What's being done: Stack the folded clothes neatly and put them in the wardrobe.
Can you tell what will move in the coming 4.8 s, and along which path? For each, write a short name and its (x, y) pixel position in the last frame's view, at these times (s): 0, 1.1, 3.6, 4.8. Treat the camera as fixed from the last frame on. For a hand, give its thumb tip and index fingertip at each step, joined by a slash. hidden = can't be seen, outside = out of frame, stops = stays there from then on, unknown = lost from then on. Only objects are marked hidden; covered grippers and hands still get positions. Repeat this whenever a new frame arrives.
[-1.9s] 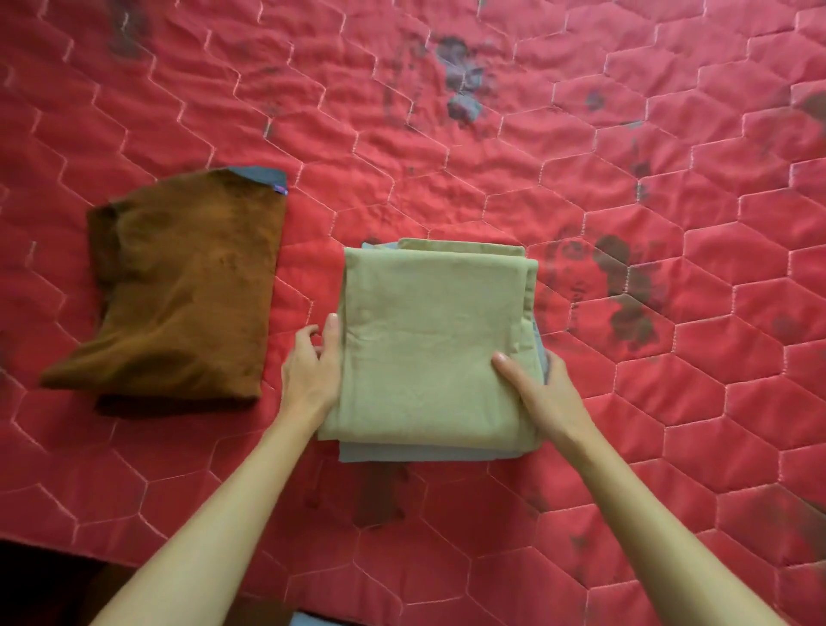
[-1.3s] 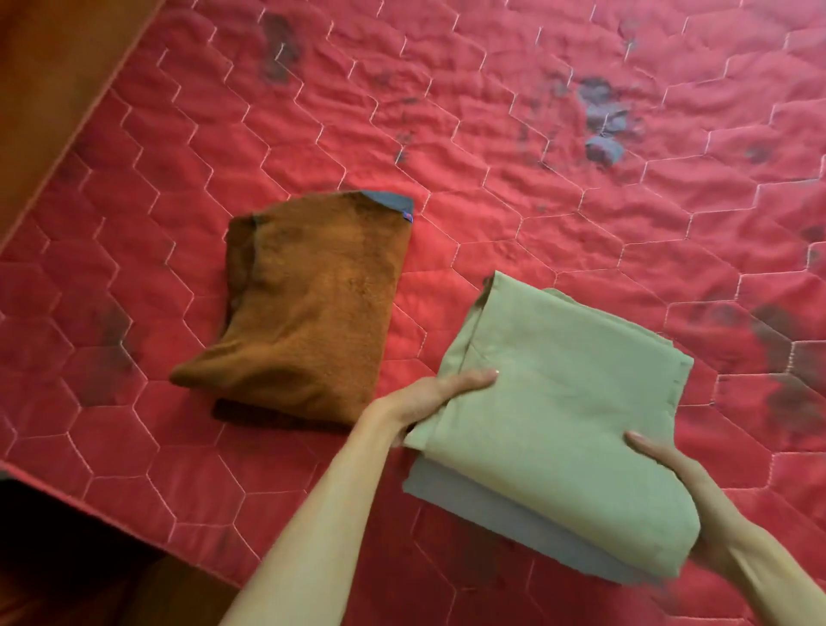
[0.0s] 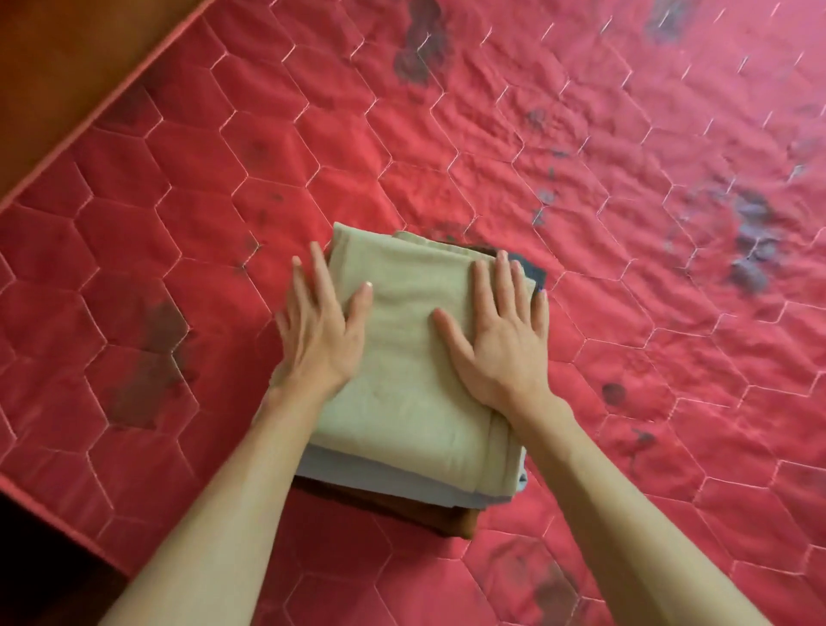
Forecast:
stack of folded beige and gray clothes: (410, 361) outside hidden hidden
folded brown garment: (407, 509) (568, 507) hidden hidden
left hand: (371, 288)/(318, 247) outside unknown
right hand: (439, 312)/(481, 256) outside/(530, 598) unknown

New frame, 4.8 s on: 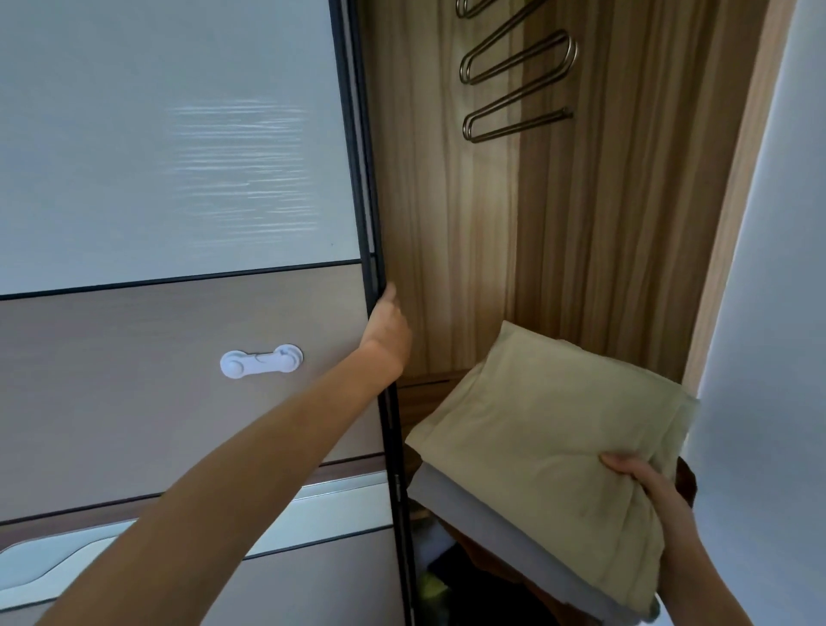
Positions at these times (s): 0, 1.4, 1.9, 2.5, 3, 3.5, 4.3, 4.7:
stack of folded beige and gray clothes: (552, 465) (299, 403) (311, 410) (396, 411) (376, 397) (354, 435) (329, 451) (329, 451)
folded brown garment: (510, 574) (295, 555) (314, 556) (498, 363) (448, 341) (352, 518) (366, 525) (369, 528)
sliding wardrobe door: (187, 342) outside outside (33, 524) stops
left hand: (395, 354)/(391, 324) (140, 410)/(150, 359) (148, 414)/(157, 370) (336, 391)/(345, 400) (324, 372)/(326, 379) (317, 416)/(312, 437) (353, 548)/(340, 448) (360, 535)/(336, 456)
right hand: (608, 459)/(617, 441) (343, 395)/(369, 391) (363, 399)/(380, 390) (447, 392)/(441, 375) (416, 378)/(407, 370) (380, 416)/(384, 431) (371, 446)/(377, 405) (375, 527)/(371, 442)

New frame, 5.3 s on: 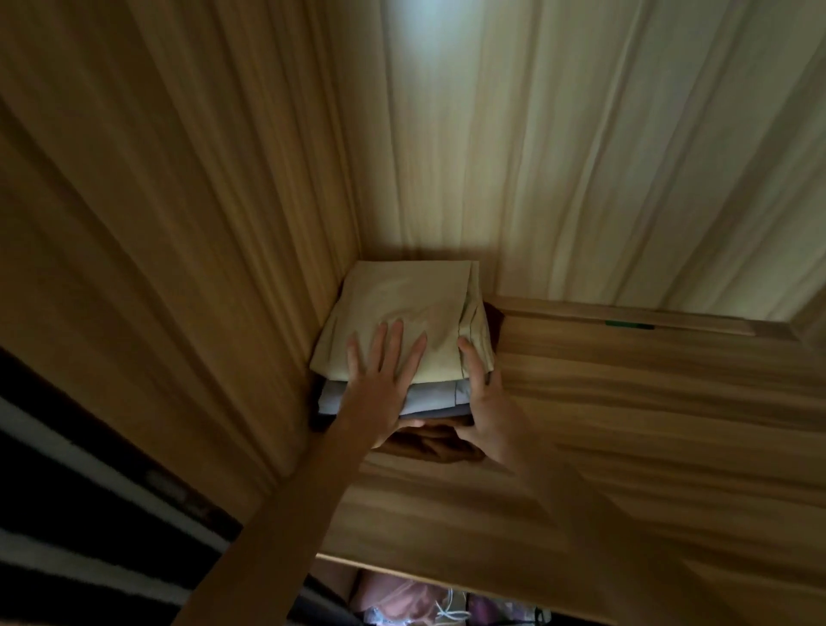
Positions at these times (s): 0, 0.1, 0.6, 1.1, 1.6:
stack of folded beige and gray clothes: (407, 329) (408, 316) (408, 304) (407, 299) (409, 309)
folded brown garment: (430, 443) (430, 424) (436, 404) (438, 405) (446, 410)
left hand: (426, 422)/(415, 335) (427, 406)/(419, 322) (390, 402)/(400, 356) (422, 398)/(408, 316) (420, 415)/(418, 328)
right hand: (456, 428)/(461, 337) (456, 410)/(464, 323) (462, 401)/(475, 324) (458, 340)/(461, 345) (469, 367)/(502, 349)

